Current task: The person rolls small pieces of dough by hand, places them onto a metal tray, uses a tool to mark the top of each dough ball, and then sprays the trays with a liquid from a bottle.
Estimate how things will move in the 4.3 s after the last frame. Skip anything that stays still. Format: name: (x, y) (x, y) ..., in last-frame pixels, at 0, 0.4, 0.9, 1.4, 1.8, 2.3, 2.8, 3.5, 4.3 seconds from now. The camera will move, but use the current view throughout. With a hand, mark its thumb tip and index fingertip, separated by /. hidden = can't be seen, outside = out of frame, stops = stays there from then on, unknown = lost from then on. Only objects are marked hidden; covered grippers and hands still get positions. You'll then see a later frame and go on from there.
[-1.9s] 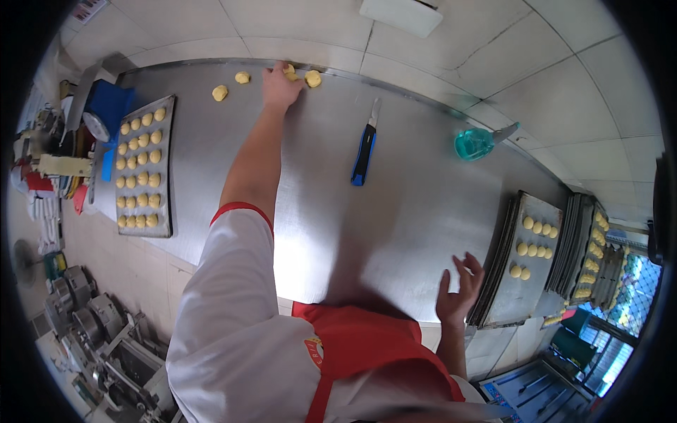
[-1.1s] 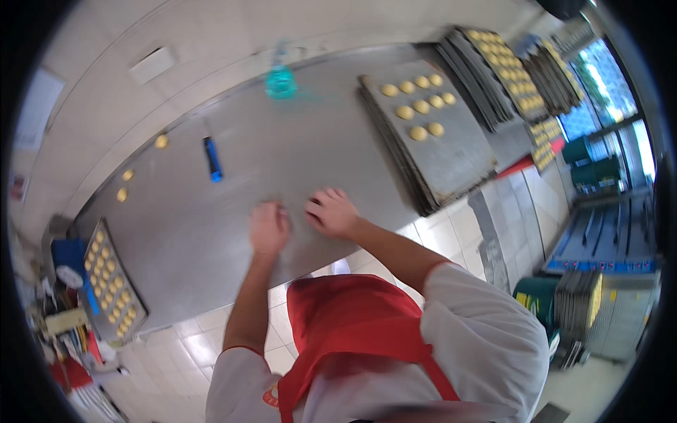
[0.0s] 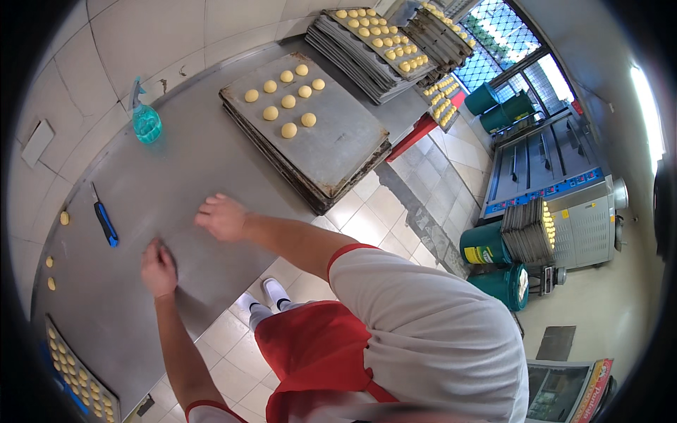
yellow dough ball: hidden hidden hidden hidden hidden (243, 208) (339, 102) stops
yellow dough ball: hidden hidden hidden hidden hidden (180, 229) (323, 110) stops
yellow dough ball: (51, 283) (51, 283) (51, 283) (51, 283) (51, 283) (51, 283) (51, 283) (51, 283) (54, 268)
left hand: (166, 252)/(160, 238) (182, 244)/(176, 229) (181, 241)/(172, 224) (182, 228)/(174, 210) (191, 229)/(188, 213) (190, 232)/(178, 221) (320, 119)/(316, 106) (239, 155)/(228, 133) (62, 264)/(54, 261)
right hand: (215, 236)/(205, 226) (224, 253)/(213, 245) (219, 250)/(212, 245) (212, 243)/(208, 236) (211, 248)/(207, 241) (247, 215)/(241, 205) (336, 111)/(332, 99) (337, 111)/(327, 104) (267, 140)/(257, 131)

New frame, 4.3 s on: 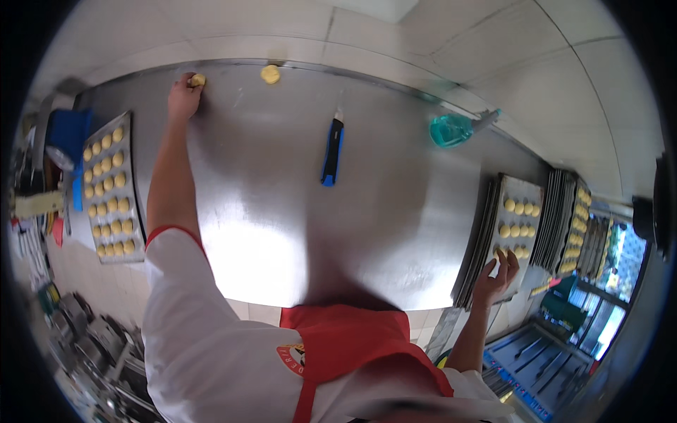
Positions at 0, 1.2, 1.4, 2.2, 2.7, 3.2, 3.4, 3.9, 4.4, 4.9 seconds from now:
left hand: (204, 86)/(196, 73) (343, 253)/(344, 236) (361, 267)/(364, 248) (328, 221)/(333, 207) (363, 218)/(369, 203) (373, 229)/(384, 212) (342, 229)/(345, 211) (345, 218)/(351, 200) (357, 212)/(365, 196) (368, 210)/(372, 198)
right hand: (494, 258)/(497, 248) (405, 262)/(407, 257) (376, 277)/(378, 270) (402, 251)/(401, 243) (386, 251)/(388, 241) (378, 258)/(378, 250) (394, 263)/(396, 255) (396, 259)/(400, 250) stops

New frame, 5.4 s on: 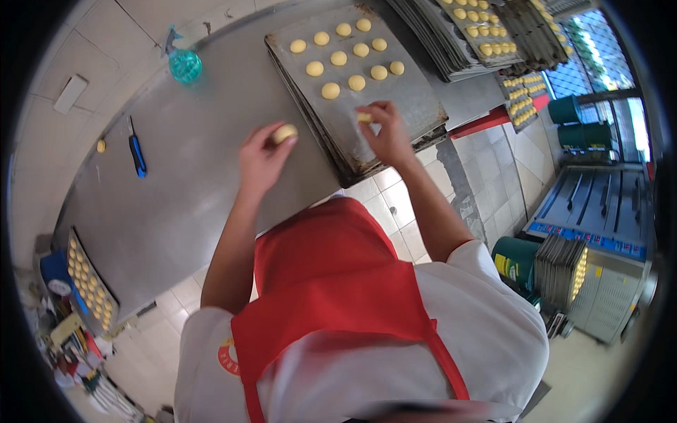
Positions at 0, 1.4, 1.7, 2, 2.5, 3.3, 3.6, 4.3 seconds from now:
yellow dough ball: (284, 133) (343, 120) stops
yellow dough ball: (102, 146) (102, 146) (101, 142) (183, 183) hidden hidden hidden hidden
left hand: (291, 140)/(282, 122) (106, 163)/(102, 161) (115, 139)/(112, 135) (193, 181)/(187, 169) (178, 221)/(162, 215) (178, 216)/(163, 211) (178, 218)/(164, 209) (177, 222)/(161, 215)
right hand: (362, 125)/(359, 109) (344, 96)/(350, 82) (265, 125)/(262, 115) (201, 167)/(201, 154) (238, 176)/(235, 172) (272, 196)/(262, 188) (262, 161)/(259, 155) (249, 213)/(240, 210)

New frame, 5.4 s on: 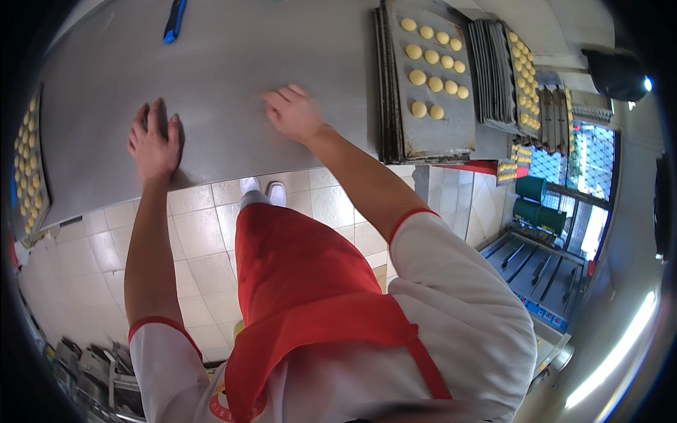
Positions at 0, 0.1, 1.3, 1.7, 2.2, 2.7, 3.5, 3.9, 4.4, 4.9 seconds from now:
blue and black utility knife: (176, 18) (176, 18) (244, 43) (483, 105) (472, 133) (478, 72) (465, 48) (480, 60) (485, 66) (489, 90)
metal baking tray: (434, 81) (434, 81) (434, 81) (434, 81) (421, 86) (415, 93) stops
left hand: (172, 119)/(158, 100) (173, 119)/(158, 100) (224, 58)/(216, 58) (467, 137)/(466, 113) (369, 103)/(356, 97) (396, 55)/(388, 30) (410, 40)/(428, 10) (432, 50)/(453, 26) (452, 67)/(473, 48) (443, 89)/(462, 68)
right hand: (267, 113)/(263, 104) (275, 122)/(271, 110) (439, 123)/(446, 108) (462, 108)/(452, 103) (461, 135)/(460, 134) (473, 79)/(473, 71) (467, 61)/(446, 41) (482, 74)/(464, 55) (484, 76)/(469, 60) (490, 104)/(475, 88)

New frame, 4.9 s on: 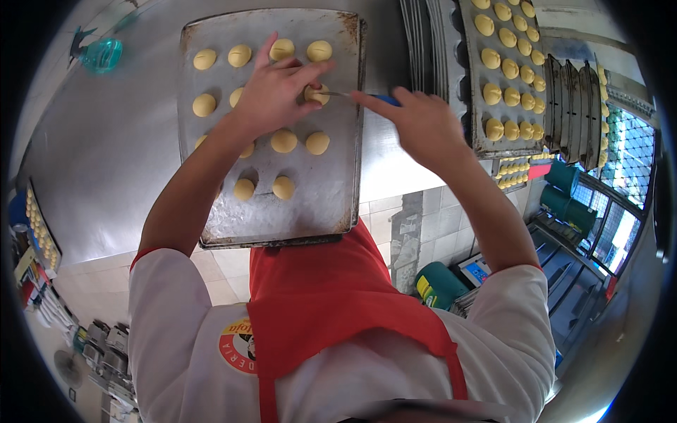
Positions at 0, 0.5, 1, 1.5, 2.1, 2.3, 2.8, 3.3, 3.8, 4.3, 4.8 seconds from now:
blue and black utility knife: (383, 99) (361, 93) (257, 86) (244, 133) (333, 144) (349, 142) (392, 165) (309, 187) (254, 187) (390, 177) (396, 146)
metal baking tray: (272, 127) (272, 127) (272, 127) (272, 127) (272, 127) (272, 127) (272, 127) (272, 127) (272, 127) (284, 121) (289, 114)
left hand: (311, 109)/(336, 65) (281, 106)/(284, 49) (228, 109)/(198, 50) (221, 159)/(206, 103) (271, 151)/(266, 103) (284, 149)/(292, 98) (309, 176)/(314, 120) (266, 204)/(247, 155) (223, 199)/(204, 153) (229, 221)/(214, 199) (235, 202)/(220, 195)
right hand: (403, 119)/(361, 98) (378, 114)/(335, 93) (282, 101)/(232, 91) (271, 144)/(220, 140) (349, 161)/(302, 145) (368, 157)/(324, 142) (401, 182)/(366, 163) (330, 198)/(284, 194) (278, 195)/(231, 192) (377, 167)/(384, 154) (386, 139)/(387, 126)

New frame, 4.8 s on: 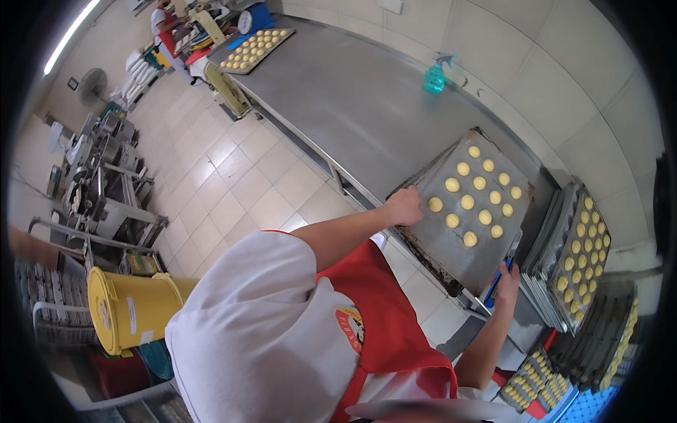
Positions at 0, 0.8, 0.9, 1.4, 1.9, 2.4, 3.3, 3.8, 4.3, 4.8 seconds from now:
blue and black utility knife: (502, 273) (460, 161) (461, 160) (453, 178) (433, 221) (443, 242) (472, 190) (480, 190) (488, 190) (482, 222)
left hand: (416, 207)/(409, 197) (454, 158)/(484, 151) (456, 159)/(487, 156) (438, 179)/(474, 186) (432, 199)/(470, 203) (432, 229)/(471, 229) (463, 195)/(502, 197) (465, 167)/(500, 171) (481, 176)/(511, 183) (481, 201)/(513, 210)
right hand: (503, 261)/(505, 259) (448, 185)/(463, 163) (449, 182)/(463, 160) (440, 204)/(456, 181) (413, 250)/(436, 225) (417, 272)/(443, 247) (453, 218)/(473, 195) (466, 184)/(480, 166) (479, 209)/(490, 194) (463, 244)/(484, 223)

